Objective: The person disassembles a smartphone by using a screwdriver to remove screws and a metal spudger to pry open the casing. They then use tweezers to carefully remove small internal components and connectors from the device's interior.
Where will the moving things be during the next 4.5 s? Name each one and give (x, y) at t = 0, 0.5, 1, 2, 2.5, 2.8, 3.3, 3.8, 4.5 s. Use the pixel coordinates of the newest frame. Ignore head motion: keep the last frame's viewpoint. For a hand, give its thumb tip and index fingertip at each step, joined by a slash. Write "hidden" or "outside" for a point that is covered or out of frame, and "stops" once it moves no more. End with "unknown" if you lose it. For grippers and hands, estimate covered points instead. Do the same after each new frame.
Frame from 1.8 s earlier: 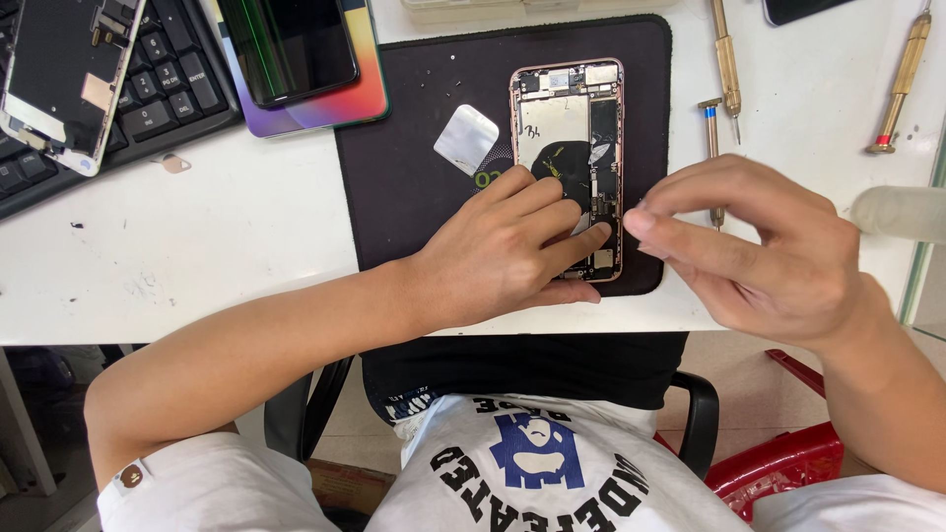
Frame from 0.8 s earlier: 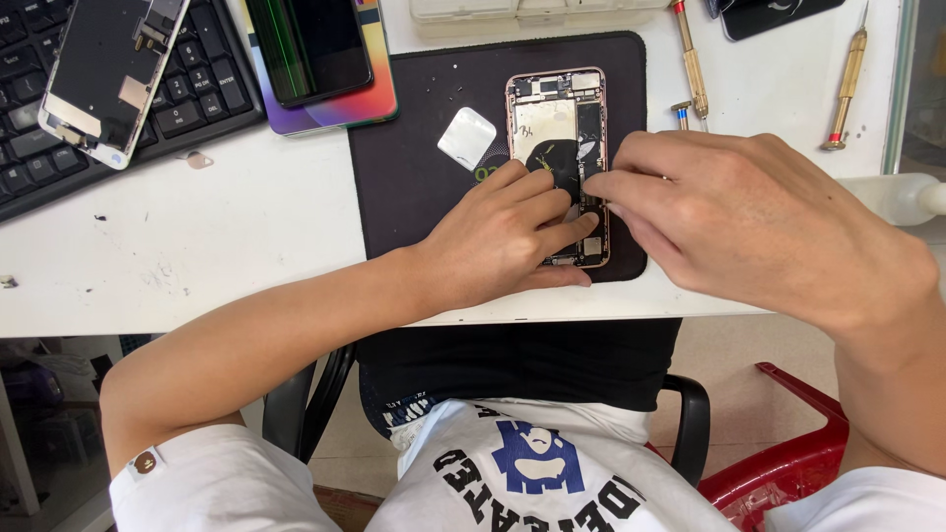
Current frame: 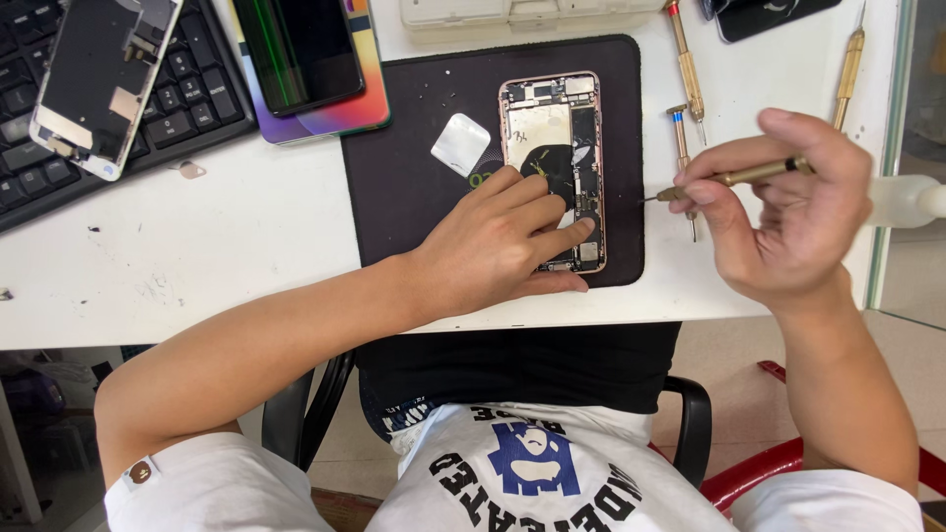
brass precision screwdriver with black band: (730, 179) (692, 170) (668, 194) (659, 197) (658, 196) (660, 196) (662, 198) (660, 197) (651, 197)
left hand: (577, 288)/(584, 226) (581, 289)/(584, 227) (581, 262)/(586, 226) (570, 259)/(588, 224) (571, 261)/(586, 224) (572, 261)/(585, 225) (572, 261)/(584, 226) (572, 262)/(585, 225) (571, 299)/(583, 228)
right hand: (685, 175)/(755, 111) (668, 168)/(718, 115) (655, 190)/(695, 133) (646, 195)/(682, 139) (646, 194)/(682, 140) (646, 194)/(682, 141) (649, 196)/(683, 143) (646, 196)/(681, 143) (629, 197)/(675, 146)

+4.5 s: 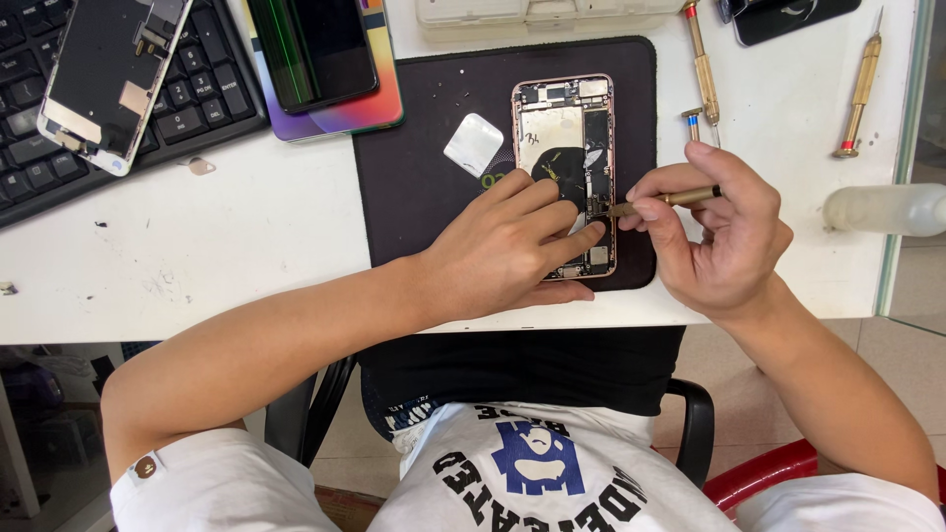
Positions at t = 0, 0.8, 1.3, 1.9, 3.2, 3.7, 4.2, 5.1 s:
brass precision screwdriver with black band: (665, 201) hidden hidden hidden (731, 222) (712, 232) (719, 262) (670, 272)
left hand: (580, 301)/(594, 231) (582, 298)/(583, 245) (583, 293)/(576, 247) (580, 295)/(575, 246) (590, 282)/(591, 242) (589, 289)/(591, 240) stops
right hand: (642, 200)/(692, 150) (611, 234)/(596, 215) (594, 234)/(593, 189) (595, 235)/(609, 210) (700, 213)/(783, 164) (680, 219)/(750, 185) (679, 252)/(761, 220) (637, 271)/(698, 239)

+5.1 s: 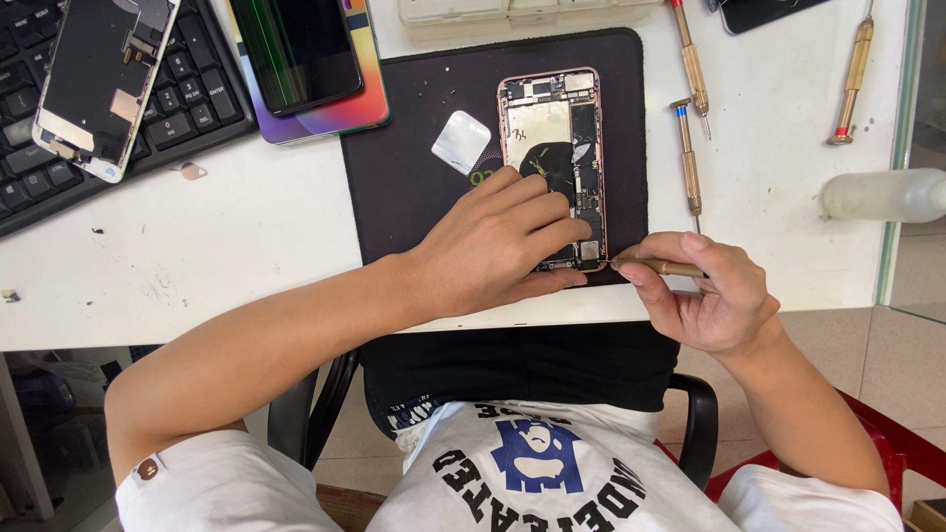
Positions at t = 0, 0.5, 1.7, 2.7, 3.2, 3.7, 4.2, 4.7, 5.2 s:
brass precision screwdriver with black band: (659, 266) (618, 264) hidden (629, 275) (625, 275) (624, 279) (617, 283) (621, 286) (620, 290)
left hand: (575, 286)/(581, 236) (573, 285)/(585, 232) (564, 287)/(574, 248) (534, 285)/(543, 271) stops
right hand: (628, 266)/(684, 232) (620, 274)/(630, 249) (606, 279)/(611, 266) (616, 279)/(662, 248) (615, 277)/(653, 249) (616, 279)/(654, 256) (605, 280)/(640, 263) (615, 287)/(648, 267) (611, 289)/(643, 273)

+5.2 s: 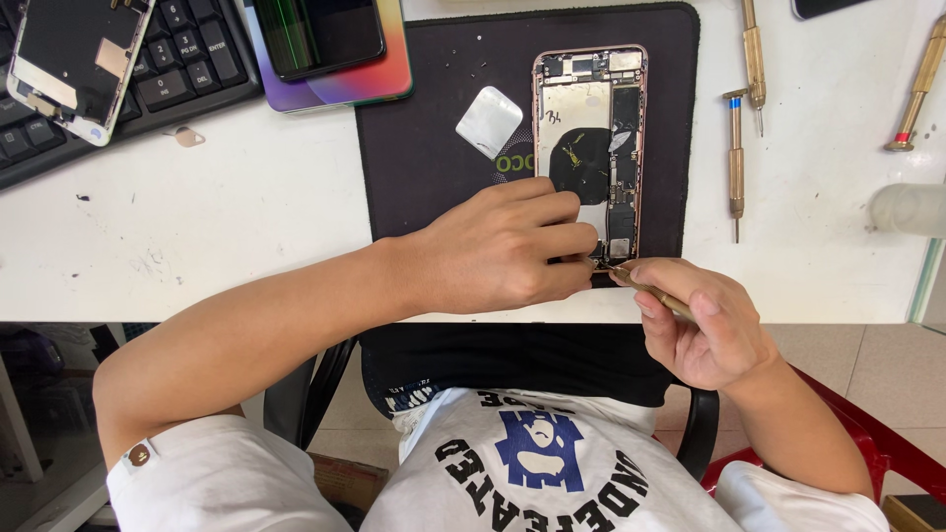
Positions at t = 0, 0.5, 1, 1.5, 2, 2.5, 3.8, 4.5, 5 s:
brass precision screwdriver with black band: (662, 297) (703, 272) (743, 249) (711, 254) (683, 267) (680, 267) (637, 282) (665, 284) (664, 281)
left hand: (563, 284)/(570, 270) (576, 281)/(598, 255) (581, 283)/(609, 234) (584, 287)/(606, 208) (586, 284)/(604, 212) (584, 285)/(603, 214) stops
right hand: (646, 292)/(698, 285) (692, 272)/(766, 241) (735, 248)/(824, 200) (694, 253)/(770, 194) (663, 273)/(729, 226) (662, 272)/(726, 230) (620, 289)/(658, 279) (642, 284)/(699, 262) (647, 280)/(699, 260)

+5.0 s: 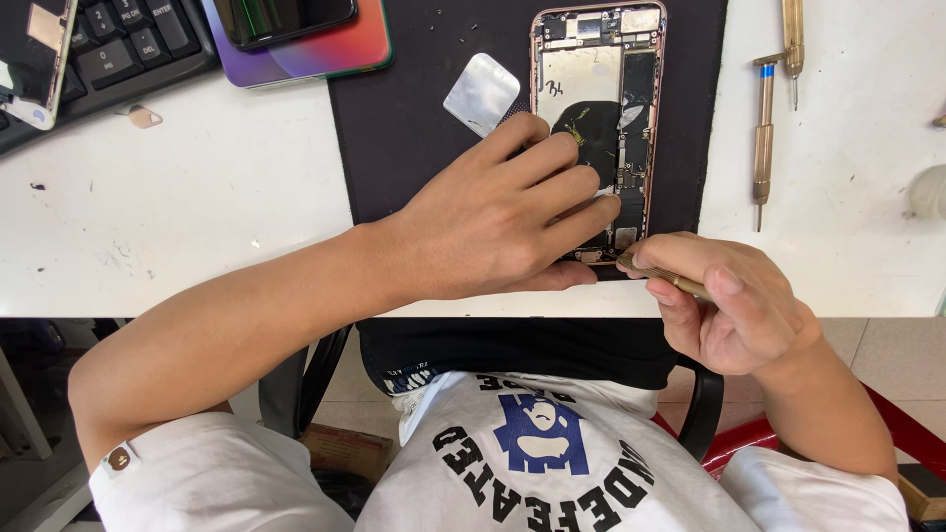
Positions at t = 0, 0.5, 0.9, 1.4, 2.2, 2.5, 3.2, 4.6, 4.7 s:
brass precision screwdriver with black band: (674, 279) (644, 277) (682, 284) (674, 283) (691, 314) (693, 292) (705, 264) (780, 279) (780, 281)
left hand: (582, 277)/(600, 205) (582, 280)/(597, 204) (580, 278)/(595, 206) (578, 273)/(593, 208) (561, 263)/(582, 239) (568, 258)/(570, 237) (557, 259)/(545, 261) (576, 241)/(572, 224) (569, 240)/(578, 222)
right hand: (655, 274)/(716, 261) (633, 275)/(676, 270) (667, 290)/(710, 275) (653, 280)/(707, 266) (676, 304)/(657, 261) (659, 300)/(680, 259) (668, 275)/(737, 226) (723, 279)/(686, 289) (721, 279)/(684, 291)

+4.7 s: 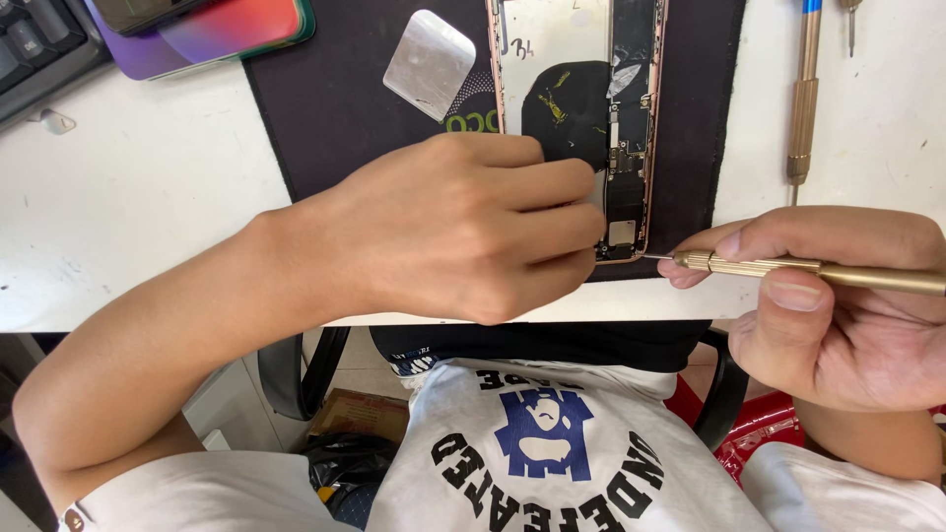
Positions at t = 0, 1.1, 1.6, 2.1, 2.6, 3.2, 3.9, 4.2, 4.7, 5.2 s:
brass precision screwdriver with black band: (810, 270) (699, 302) (703, 306) (704, 305) (706, 311) (690, 311) (758, 315) (864, 208) outside (913, 184)
left hand: (539, 256)/(547, 236) (523, 258)/(548, 236) (528, 255)/(552, 235) (527, 258)/(554, 235) (525, 261)/(548, 237) (529, 266)/(552, 238) (515, 245)/(527, 229) (525, 265)/(567, 243) (602, 289)/(616, 274) (779, 490)/(843, 483)
right hand: (739, 267)/(695, 279) (743, 303)/(677, 286) (745, 306)/(675, 295) (754, 309)/(680, 295) (767, 304)/(681, 301) (704, 320)/(685, 292) (782, 320)/(738, 300) (821, 232)/(866, 200) (778, 225)/(858, 173) outside

